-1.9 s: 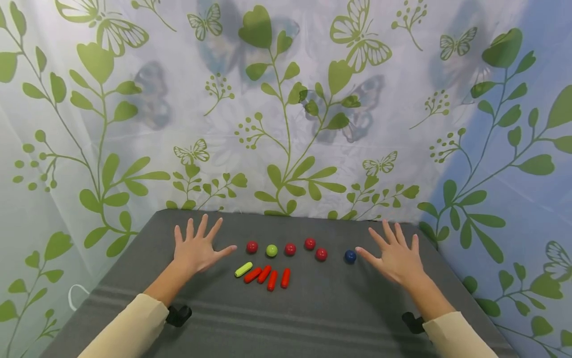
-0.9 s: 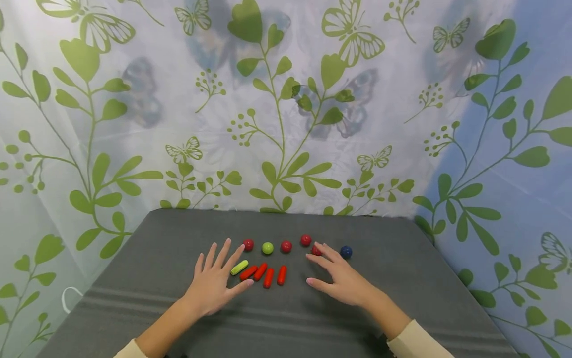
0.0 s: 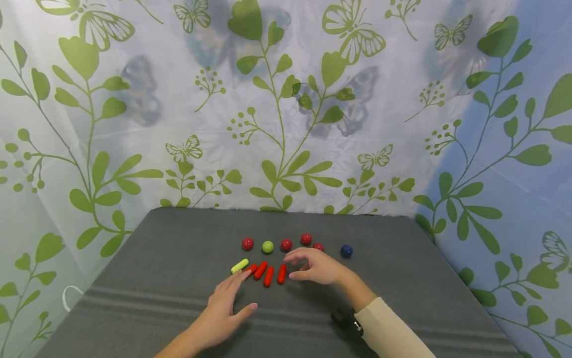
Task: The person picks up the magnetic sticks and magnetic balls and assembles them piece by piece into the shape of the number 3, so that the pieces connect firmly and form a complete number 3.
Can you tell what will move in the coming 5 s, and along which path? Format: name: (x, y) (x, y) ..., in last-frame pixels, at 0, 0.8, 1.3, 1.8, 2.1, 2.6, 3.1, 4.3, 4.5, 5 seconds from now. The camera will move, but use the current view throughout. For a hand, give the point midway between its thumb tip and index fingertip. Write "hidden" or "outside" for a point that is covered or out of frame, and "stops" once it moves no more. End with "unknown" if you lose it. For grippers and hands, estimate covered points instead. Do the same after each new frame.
red magnetic stick: (282, 273) (282, 273) (282, 273) (282, 275) (282, 279) (284, 292) (285, 305) (284, 315) (283, 316) (286, 320)
left hand: (259, 288) (257, 296) (258, 296) (261, 298) (264, 297) (269, 299) (281, 309) (285, 320) (286, 322) (288, 325)
right hand: (291, 270) (286, 270) (286, 272) (287, 274) (289, 280) (293, 296) (295, 311) (318, 288) (334, 272) (354, 252)

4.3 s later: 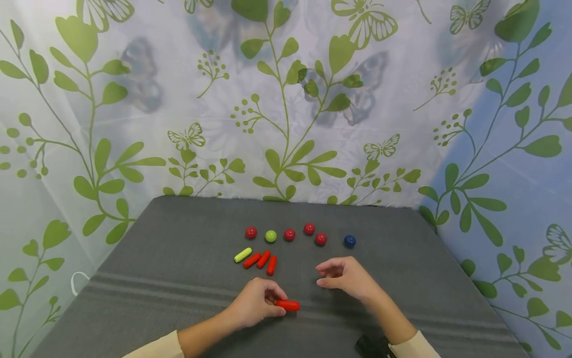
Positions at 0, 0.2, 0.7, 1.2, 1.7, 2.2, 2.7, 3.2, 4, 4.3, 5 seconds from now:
red magnetic stick: (288, 305) (287, 307) (290, 310) (292, 313) (293, 316) (293, 316) stops
blue magnetic ball: (349, 241) (349, 241) (349, 241) (350, 241) (350, 242) (349, 241) (350, 247) (345, 263) (330, 295) (326, 305) (320, 317)
left hand: (289, 310) (290, 312) (292, 315) (293, 318) (294, 320) (294, 320) stops
right hand: (322, 279) (338, 263) (358, 244) (357, 242) (354, 241) (354, 241) (354, 247) (348, 264) (333, 297) (331, 307) (324, 321)

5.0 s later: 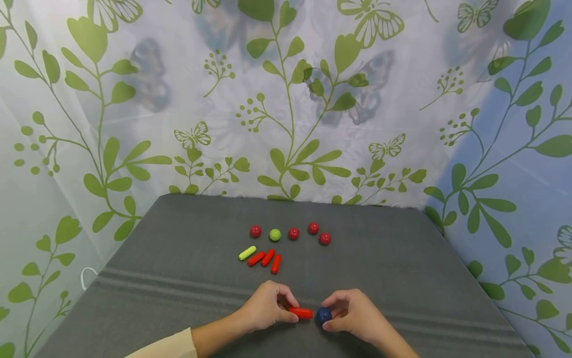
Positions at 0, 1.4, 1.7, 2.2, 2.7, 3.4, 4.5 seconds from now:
left hand: (302, 317) (285, 271) (275, 247) (259, 228) (258, 227) (259, 229) (260, 232)

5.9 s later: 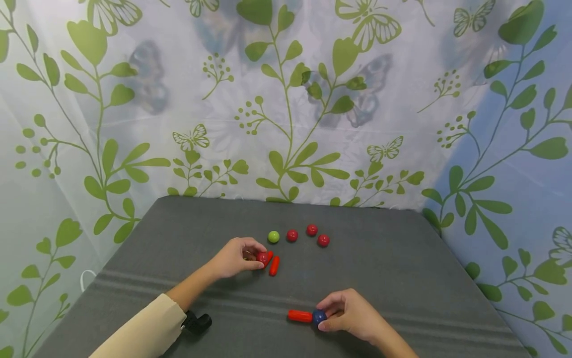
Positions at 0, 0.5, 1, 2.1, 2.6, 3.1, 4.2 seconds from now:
red magnetic ball: (263, 258) (272, 283) (277, 306) (281, 311) (282, 308) (283, 307) hidden
left hand: (268, 261) (278, 285) (282, 308) (288, 316) (300, 316) (305, 318) (307, 319)

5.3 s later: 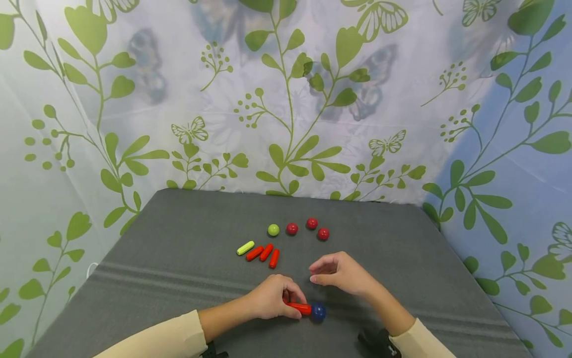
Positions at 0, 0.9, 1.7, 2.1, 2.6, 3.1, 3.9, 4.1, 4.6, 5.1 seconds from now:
red magnetic stick: (273, 259) (273, 259) (275, 261) (276, 262) (277, 263) (280, 263) (293, 263) (299, 266) (310, 273) (316, 277)
right hand: (315, 278) (285, 261) (277, 263) (277, 264) (278, 268) (280, 267) (294, 266) (299, 267) (311, 271) (318, 272)

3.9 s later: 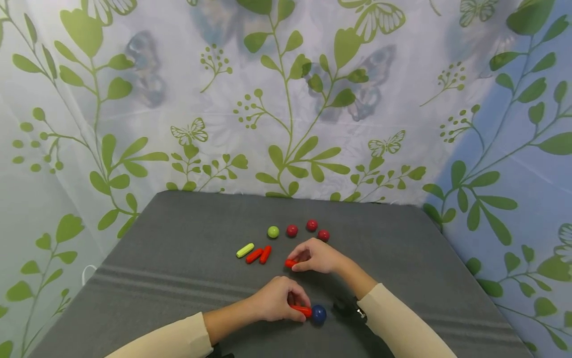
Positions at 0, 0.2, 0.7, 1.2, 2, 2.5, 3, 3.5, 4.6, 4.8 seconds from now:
red magnetic stick: (293, 264) (299, 267) (310, 274) (316, 278) (318, 289) stops
right hand: (294, 267) (299, 268) (311, 272) (317, 273) (321, 285) stops

